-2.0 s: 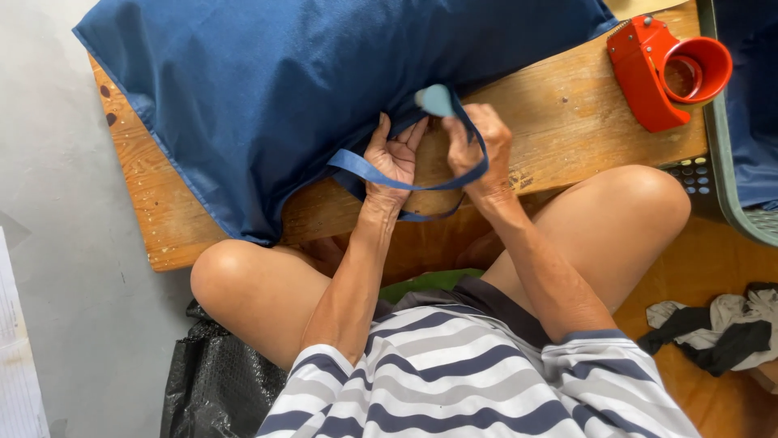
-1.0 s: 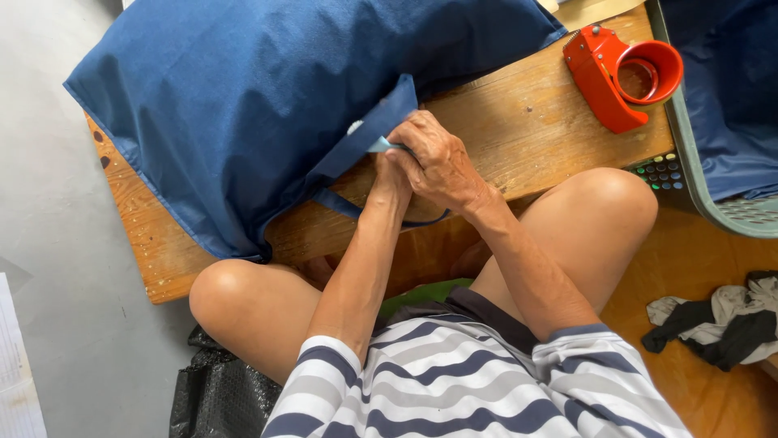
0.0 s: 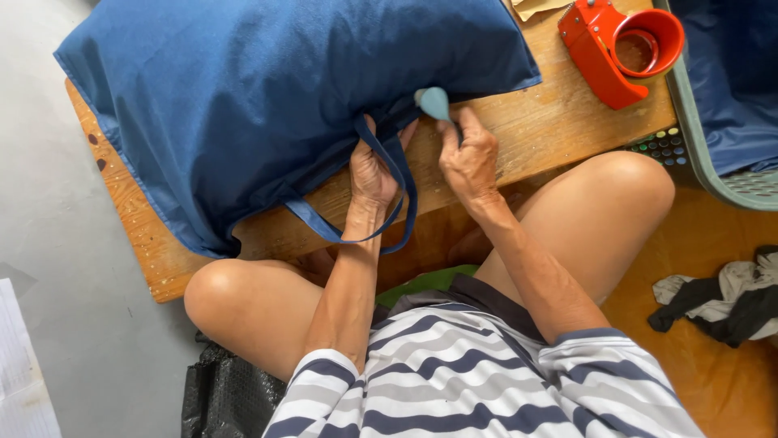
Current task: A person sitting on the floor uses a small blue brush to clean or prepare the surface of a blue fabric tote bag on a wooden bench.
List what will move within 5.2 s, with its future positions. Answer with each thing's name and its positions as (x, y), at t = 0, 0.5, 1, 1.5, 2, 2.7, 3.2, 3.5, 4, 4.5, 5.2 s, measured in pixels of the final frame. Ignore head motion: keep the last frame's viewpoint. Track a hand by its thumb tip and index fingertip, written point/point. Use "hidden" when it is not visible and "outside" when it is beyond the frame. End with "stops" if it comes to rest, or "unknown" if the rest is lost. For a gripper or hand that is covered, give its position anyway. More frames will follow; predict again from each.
small light blue brush: (441, 112) (389, 146) (440, 120) (466, 116) (455, 116) (476, 117) (471, 115) (488, 118) (490, 118) (481, 117) (547, 113)
stuffed blue fabric tote bag: (277, 92) (269, 101) (262, 106) (264, 104) (265, 104) (267, 101) (275, 94) stops
left hand: (371, 109)/(383, 96) (376, 133)/(383, 125) (368, 124)/(378, 104) (387, 109)/(393, 97) (392, 116)/(422, 111) (407, 114)/(436, 99) (442, 95)/(452, 97) (436, 91)/(461, 83) (467, 97)/(467, 88) (463, 87)/(463, 79) (466, 86)/(464, 77)
right hand: (450, 122)/(447, 123) (393, 153)/(390, 154) (443, 132)/(442, 133) (468, 126)/(466, 130) (459, 126)/(456, 130) (479, 127)/(479, 130) (472, 128)/(475, 124) (490, 129)/(490, 129) (493, 129)/(490, 126) (481, 129)/(481, 128) (543, 128)/(538, 131)

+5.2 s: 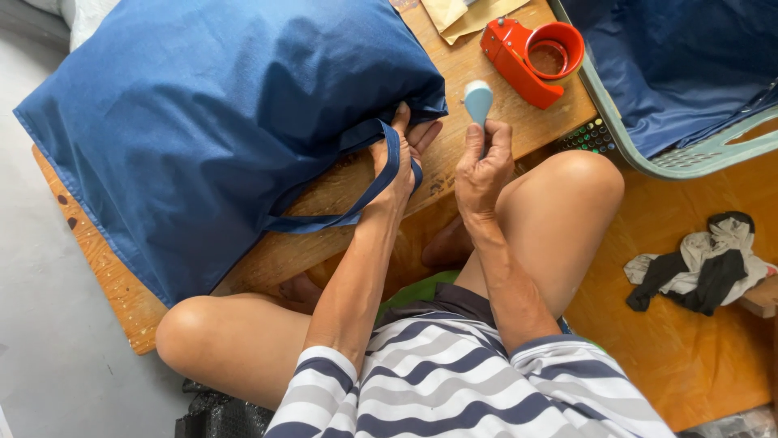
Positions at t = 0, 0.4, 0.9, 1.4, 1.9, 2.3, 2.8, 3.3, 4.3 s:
small light blue brush: (480, 113) (477, 115) (446, 125) (448, 114) (414, 31) (414, 20) (330, 121) (343, 172) (352, 172)
stuffed blue fabric tote bag: (229, 122) (224, 122) (225, 123) (216, 136) (215, 129) (244, 108) (238, 129) (260, 132) (261, 147)
left hand: (406, 99)/(405, 92) (404, 101)/(402, 94) (407, 102)/(411, 97) (419, 273)/(383, 225) (136, 206)/(103, 211) (129, 167)/(97, 149) (331, 175)/(315, 181) (343, 185)/(341, 184) (350, 199)/(334, 190)
right hand: (480, 126)/(477, 130) (475, 129)/(474, 131) (447, 135)/(449, 135) (424, 121)/(439, 123) (413, 44)/(403, 27) (413, 31)/(410, 27) (330, 135)/(328, 89) (352, 179)/(334, 163) (364, 180)/(350, 169)

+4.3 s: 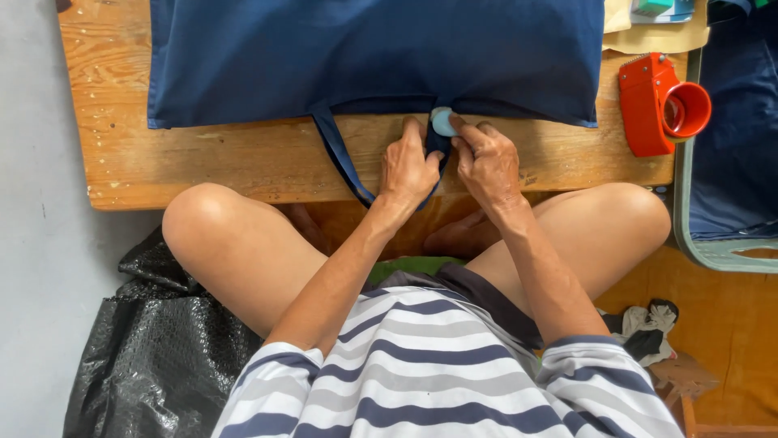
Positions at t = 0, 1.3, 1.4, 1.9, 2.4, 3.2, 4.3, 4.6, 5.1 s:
small light blue brush: (450, 125) (442, 118) (438, 123) (441, 79) (440, 127) (441, 137) (431, 172) (429, 143) (413, 156)
stuffed blue fabric tote bag: (379, 49) (372, 50) (373, 49) (377, 28) (377, 41) (377, 44) (382, 56) (380, 52) (378, 48)
left hand: (438, 152)/(423, 134) (416, 173)/(447, 76) (417, 173)/(447, 75) (416, 175)/(433, 65) (418, 178)/(442, 76) (429, 162)/(444, 82) (429, 140)/(413, 110) (434, 106)/(429, 76) (430, 83)/(431, 84)
right hand: (457, 139)/(451, 122) (452, 128)/(442, 109) (449, 134)/(437, 113) (454, 87)/(441, 66) (451, 137)/(441, 115) (447, 148)/(436, 132) (442, 182)/(434, 164) (444, 149)/(429, 134) (420, 169)/(410, 150)

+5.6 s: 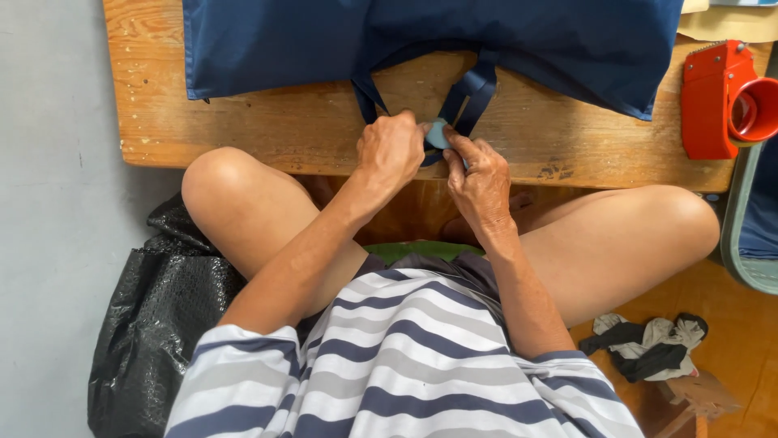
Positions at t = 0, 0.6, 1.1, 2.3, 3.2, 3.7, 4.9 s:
small light blue brush: (445, 139) (428, 134) (463, 134) (408, 151) (359, 168) (357, 144) outside
stuffed blue fabric tote bag: (425, 24) (421, 30) (418, 34) (420, 39) (417, 16) (424, 6) outside
left hand: (422, 125)/(409, 135) (399, 135)/(390, 114) (398, 135)/(390, 117) (385, 154)/(367, 97) (352, 168)/(363, 165) (356, 174)/(367, 168) outside
right hand: (450, 152)/(444, 133) (435, 148)/(430, 129) (472, 152)/(467, 133) (417, 161)/(408, 139) (371, 174)/(353, 159) (370, 152)/(351, 137) outside

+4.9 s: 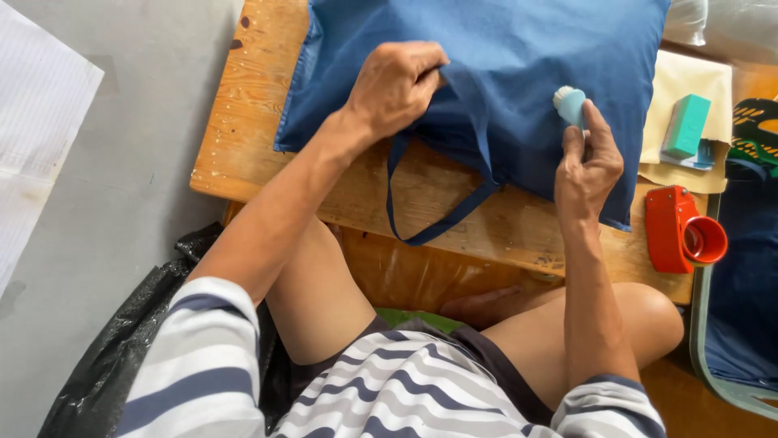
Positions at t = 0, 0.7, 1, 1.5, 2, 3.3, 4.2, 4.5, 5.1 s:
small light blue brush: (575, 114) (424, 81) (401, 134) (407, 99) (429, 52) (464, 29) (514, 36) (510, 10) (502, 47)
stuffed blue fabric tote bag: (480, 83) (465, 77) (461, 79) (457, 71) (444, 62) (450, 61) (446, 55) (448, 62) (447, 63)
left hand: (438, 73)/(433, 82) (462, 29)/(422, 27) (466, 27)/(434, 35) (457, 23)/(443, 47) outside/(446, 14) (447, 28)/(439, 40) (471, 11)/(452, 27) (472, 28)/(456, 41) (476, 33)/(452, 44)
right hand: (575, 130)/(586, 103) (435, 93)/(423, 67) (420, 144)/(401, 123) (420, 108)/(405, 88) (452, 60)/(429, 38) (483, 40)/(466, 14) (505, 52)/(513, 51) (511, 28)/outside (515, 42)/(502, 41)

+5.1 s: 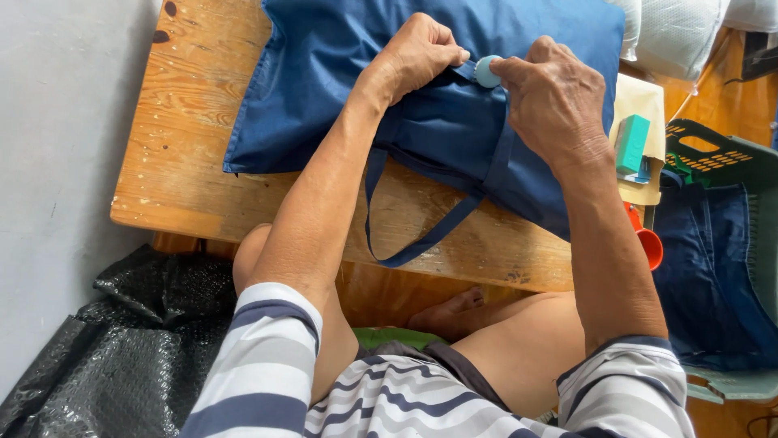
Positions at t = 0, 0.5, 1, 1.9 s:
small light blue brush: (494, 73) (487, 68) (510, 103) (507, 89)
stuffed blue fabric tote bag: (435, 85) (437, 83) (440, 86) (449, 95)
left hand: (466, 55)/(443, 67) (466, 53)/(450, 65) (486, 66)/(468, 72) (494, 64)/(499, 67)
right hand: (509, 70)/(493, 66) (502, 67)/(489, 59) (522, 112)/(513, 97) (520, 97)/(510, 79)

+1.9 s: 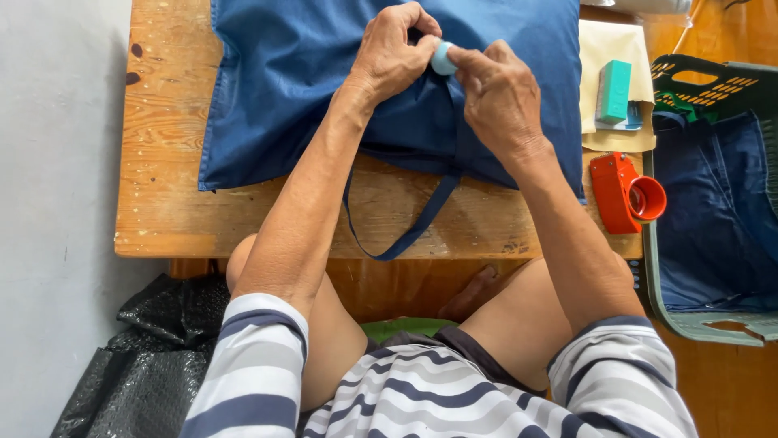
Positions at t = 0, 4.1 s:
small light blue brush: (450, 61) (468, 168)
stuffed blue fabric tote bag: (395, 79) (400, 100)
left hand: (431, 39)/(438, 41) (435, 45)/(418, 46)
right hand: (465, 67)/(451, 50) (469, 178)/(471, 161)

